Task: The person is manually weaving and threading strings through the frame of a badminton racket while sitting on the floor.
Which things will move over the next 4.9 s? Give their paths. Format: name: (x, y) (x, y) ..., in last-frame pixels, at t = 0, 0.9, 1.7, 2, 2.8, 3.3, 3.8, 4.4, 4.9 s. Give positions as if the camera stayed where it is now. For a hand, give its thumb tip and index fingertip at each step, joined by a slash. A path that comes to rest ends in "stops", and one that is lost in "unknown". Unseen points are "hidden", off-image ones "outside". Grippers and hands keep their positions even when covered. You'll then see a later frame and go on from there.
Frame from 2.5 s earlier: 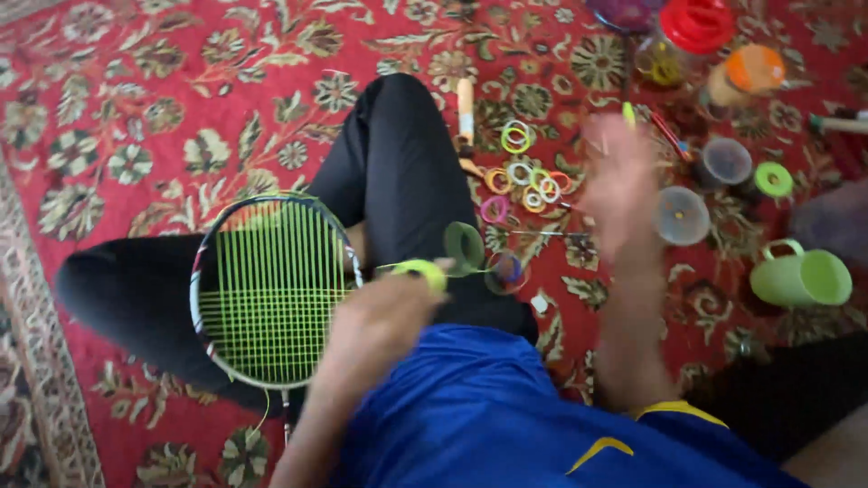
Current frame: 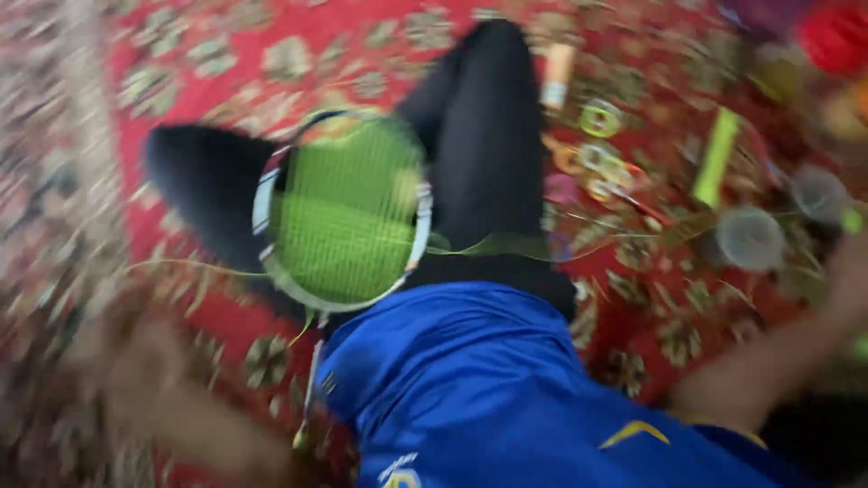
badminton racket with neon green strings: (343, 210) (343, 210) (343, 210) (343, 210) (343, 210) (343, 210) (344, 203) (340, 193) (398, 207)
black-handled scissors: hidden (704, 176) (571, 247) (524, 242) (541, 209) (515, 145) stops
loose length of neon green string: (522, 248) (539, 240) (515, 228) (499, 216) (501, 230) (530, 255) (516, 257) (494, 259) (539, 223)
left hand: (182, 341)/(124, 299) (343, 230)/(337, 225) (498, 228)/(501, 204) (503, 233)/(501, 209) (489, 233)/(494, 210) (512, 259)/(518, 247) (432, 271)/(385, 205) (316, 300)/(288, 252) (338, 199)/(323, 184)
right hand: (849, 239)/(848, 249) (697, 184)/(707, 196) (555, 258)/(575, 245) (524, 278)/(547, 259) (522, 231)/(549, 229) (519, 182)/(506, 174) (568, 224)/(565, 231) (518, 234)/(512, 233) (476, 255)/(479, 256)

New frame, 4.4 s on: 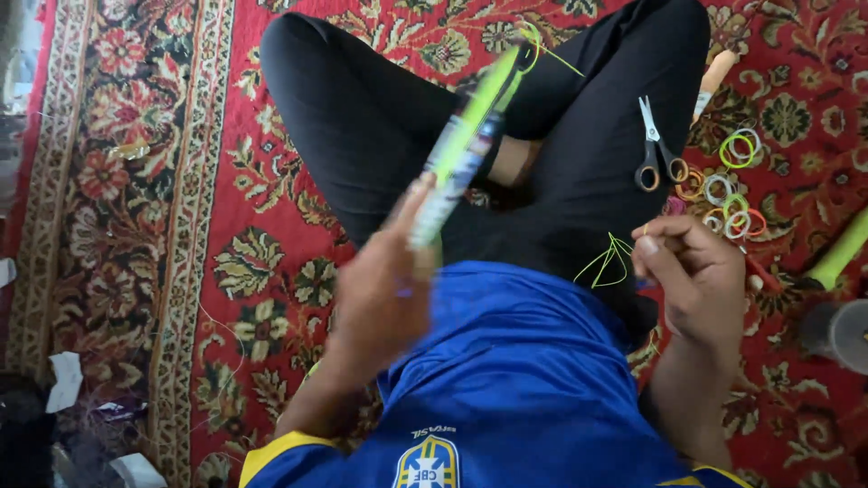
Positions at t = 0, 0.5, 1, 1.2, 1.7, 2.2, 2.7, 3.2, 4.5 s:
badminton racket with neon green strings: (468, 142) (499, 174) (501, 176) (501, 177) (537, 163) (550, 173) (560, 192) (559, 195) (566, 195)
loose length of neon green string: (608, 258) (671, 233) (658, 239) (660, 240) (690, 238) (623, 273) (628, 269) (642, 263) (644, 266)
left hand: (427, 248)/(417, 190) (453, 149)/(440, 129) (458, 152)/(440, 132) (458, 153)/(438, 131) (487, 162)/(454, 125) (504, 164)/(472, 136) (539, 221)/(493, 161) (540, 212)/(498, 152) (542, 218)/(495, 162)
right hand: (646, 238)/(638, 236) (584, 248)/(585, 250) (569, 251)/(571, 254) (568, 249)/(570, 242) (588, 222)/(610, 203) (601, 247)/(620, 193) (603, 226)/(633, 182) (649, 190)/(683, 129) (649, 154)/(685, 71)

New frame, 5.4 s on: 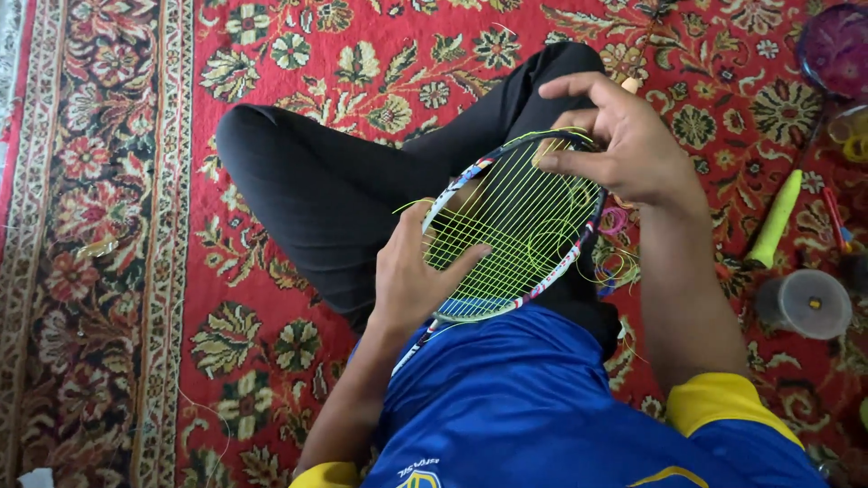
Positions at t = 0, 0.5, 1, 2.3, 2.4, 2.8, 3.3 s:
badminton racket with neon green strings: (513, 226) (514, 226) (511, 227) (508, 221) (508, 222) (507, 222) (489, 200)
loose length of neon green string: (563, 241) (580, 236) (582, 244) (459, 230) (457, 230) (455, 234) (423, 231)
left hand: (486, 252)/(435, 204) (493, 252)/(427, 193) (484, 162)/(496, 159) (418, 194)/(431, 202) (416, 195)/(431, 205) (422, 197)/(436, 206) (456, 237)/(459, 186)
right hand: (539, 162)/(543, 94) (515, 172)/(500, 114) (507, 170)/(486, 118) (464, 204)/(470, 207) (463, 209)/(470, 216) (462, 207)/(465, 210) (456, 223)/(451, 222)

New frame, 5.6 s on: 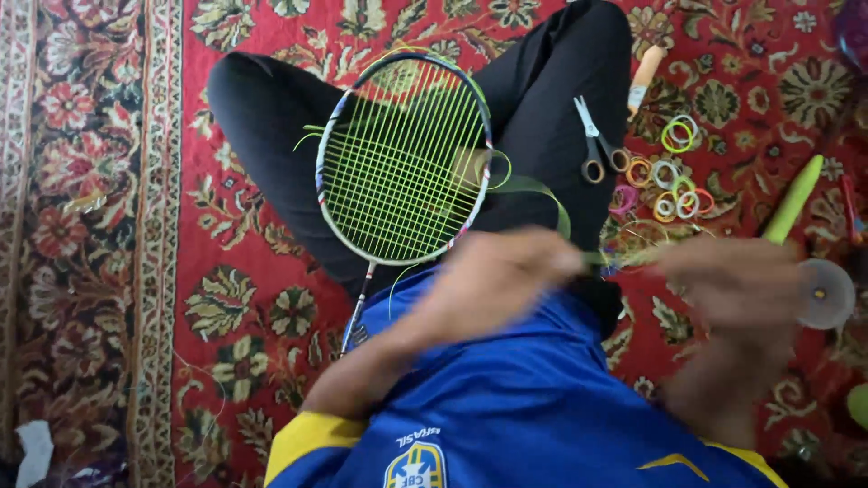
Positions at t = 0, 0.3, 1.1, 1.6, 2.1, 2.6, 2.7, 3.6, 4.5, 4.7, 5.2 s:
loose length of neon green string: (583, 251) (584, 208) (533, 244) (587, 250) (582, 255) (589, 222) (558, 226) (632, 243) (614, 247) (609, 246) (605, 248)
left hand: (553, 269)/(568, 262) (333, 173)/(363, 179) (445, 250)/(449, 238) (618, 296)/(637, 299) (602, 311)/(628, 311) (665, 300)/(674, 244) (651, 293)/(658, 258) (607, 257)/(614, 258) (604, 246)/(615, 244) (592, 231)/(602, 232) (597, 235)/(607, 227)
right hand: (702, 264)/(684, 265) outside outside (835, 221)/(814, 221) outside (654, 292)/(636, 277) (649, 287)/(623, 272) (666, 233)/(668, 224) (628, 224)/(622, 225) (626, 236)/(628, 223) (606, 237)/(601, 233)

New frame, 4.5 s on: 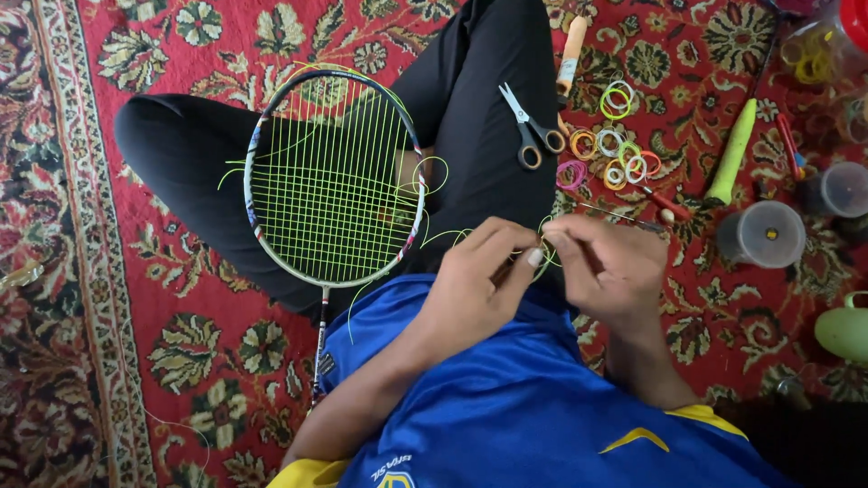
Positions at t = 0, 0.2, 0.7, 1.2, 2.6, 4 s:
badminton racket with neon green strings: (335, 178) (335, 178) (335, 178) (335, 178) (335, 178) (416, 211)
loose length of neon green string: (542, 249) (539, 248) (536, 251) (530, 241) (520, 262) (499, 207)
left hand: (533, 250)/(543, 246) (520, 237)/(530, 236) (524, 241)/(532, 230) (506, 240)/(517, 241) (516, 254)/(518, 254) (376, 251)/(395, 234)
right hand: (552, 224)/(546, 227) (554, 235)/(553, 222) (537, 238)/(533, 234) (533, 248)/(532, 240) (532, 245)/(529, 243) (523, 156)/(558, 114)

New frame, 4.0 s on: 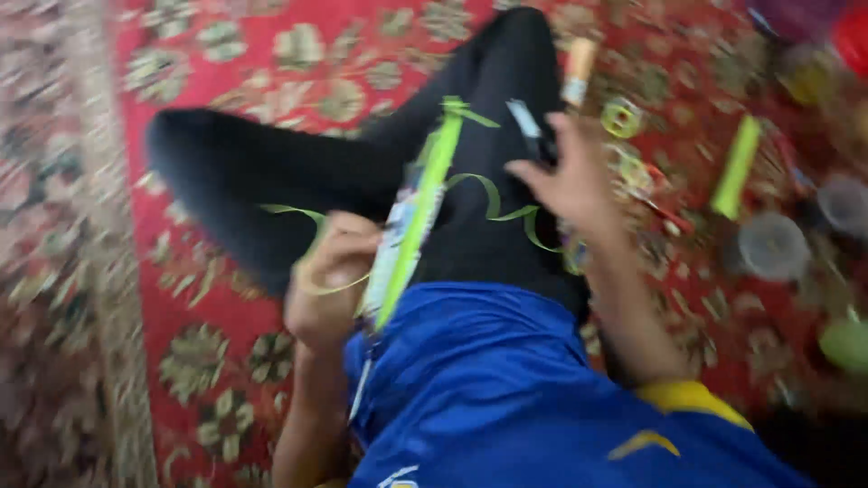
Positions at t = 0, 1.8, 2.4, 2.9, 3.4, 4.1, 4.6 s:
badminton racket with neon green strings: (414, 217) (383, 209) (407, 202) (374, 190) (307, 184) (364, 181) (381, 186)
black-handled scissors: (533, 137) (645, 138) stops
loose length of neon green string: (495, 210) (524, 235) (518, 276) (521, 190) (513, 178) (527, 193) (547, 193)
left hand: (377, 256)/(394, 239) (292, 135)/(293, 150) (319, 124)/(317, 145) (284, 115)/(276, 143) (192, 116)/(198, 144) (279, 111)/(271, 130) (312, 120)/(299, 131)
right hand: (515, 162)/(547, 121) (580, 228)/(604, 217) (522, 251)/(510, 225) (598, 191)/(593, 153) (673, 168)/(677, 153) (659, 175)/(666, 154) (610, 178)/(608, 175)

